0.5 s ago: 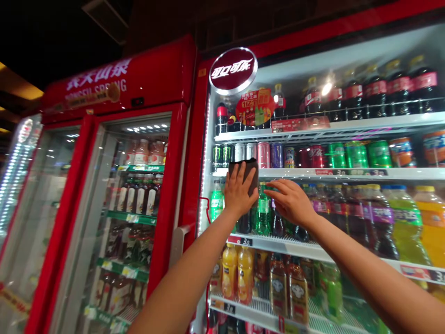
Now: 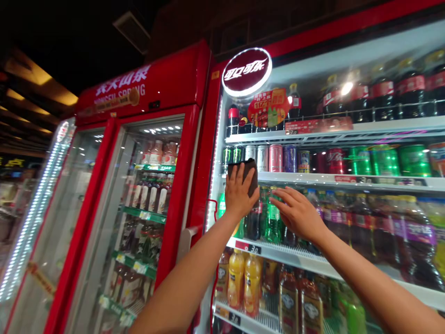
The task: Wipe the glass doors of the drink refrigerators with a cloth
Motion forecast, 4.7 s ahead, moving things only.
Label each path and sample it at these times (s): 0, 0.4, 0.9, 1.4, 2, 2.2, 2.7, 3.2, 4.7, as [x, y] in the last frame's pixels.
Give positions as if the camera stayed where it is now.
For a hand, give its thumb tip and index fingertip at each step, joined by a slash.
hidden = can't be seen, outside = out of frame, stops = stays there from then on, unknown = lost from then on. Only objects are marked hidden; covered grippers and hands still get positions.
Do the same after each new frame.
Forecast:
dark gray cloth: [243, 175] [232, 188] [210, 202] [203, 197] [202, 187] [201, 186] [208, 191] [219, 186] [233, 178]
left hand: [253, 187]/[250, 168] [237, 198]/[240, 180] [218, 215]/[221, 197] [215, 205]/[213, 186] [216, 198]/[211, 178] [216, 202]/[210, 182] [221, 208]/[218, 188] [235, 201]/[231, 181] [249, 198]/[251, 178]
right hand: [281, 207]/[269, 200] [280, 208]/[269, 202] [278, 209]/[267, 203] [246, 219]/[238, 214] [248, 217]/[235, 210] [248, 217]/[235, 210] [247, 216]/[237, 209] [268, 221]/[254, 208] [315, 244]/[294, 225]

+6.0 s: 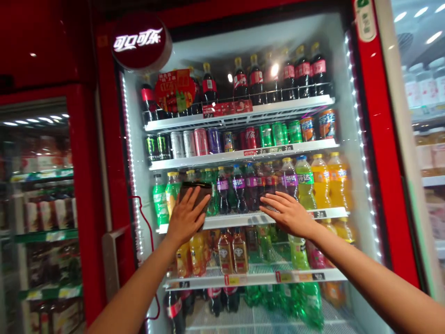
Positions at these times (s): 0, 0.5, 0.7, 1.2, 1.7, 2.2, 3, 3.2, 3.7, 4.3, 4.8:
dark gray cloth: [195, 196] [204, 193] [191, 173] [203, 171] [227, 171] [238, 162] [272, 169] [288, 163] [293, 161] [332, 175] [352, 169]
left hand: [203, 208]/[209, 192] [212, 205]/[219, 189] [209, 185]/[206, 166] [224, 183]/[220, 164] [244, 187]/[244, 168] [256, 181]/[256, 162] [282, 183]/[292, 164] [300, 178]/[305, 157] [307, 179]/[310, 157] [339, 194]/[350, 173] [362, 188]/[371, 167]
right hand: [275, 215]/[259, 208] [285, 212]/[268, 207] [286, 210]/[271, 204] [294, 210]/[280, 204] [301, 207]/[286, 201] [301, 204]/[287, 196] [349, 200]/[330, 194] [363, 198]/[344, 191] [384, 200]/[363, 195] [394, 206]/[372, 199] [404, 211]/[380, 205]

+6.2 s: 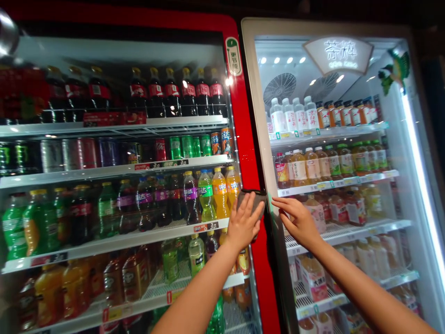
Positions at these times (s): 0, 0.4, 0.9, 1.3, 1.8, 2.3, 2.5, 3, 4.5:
dark gray cloth: [251, 206] [245, 198] [241, 206] [248, 216] [251, 217] [244, 223] [249, 238] [235, 240] [210, 239]
left hand: [258, 219]/[264, 202] [254, 212]/[257, 192] [231, 234]/[235, 211] [213, 261]/[221, 241] [216, 263]/[221, 243] [217, 265]/[221, 245] [218, 265]/[221, 245] [186, 265]/[194, 247] [153, 269]/[159, 249]
right hand: [281, 210]/[270, 204] [274, 213]/[262, 206] [236, 221]/[234, 199] [247, 231]/[241, 215] [247, 234]/[237, 218] [238, 235]/[227, 224] [246, 244]/[230, 241] [232, 248]/[218, 240] [212, 252]/[194, 242]

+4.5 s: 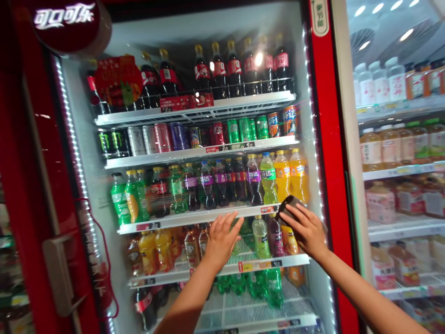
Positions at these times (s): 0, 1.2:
dark gray cloth: [293, 212] [250, 215]
left hand: [238, 235]/[243, 219] [200, 243]/[208, 224]
right hand: [293, 225]/[280, 214] [252, 230]/[239, 217]

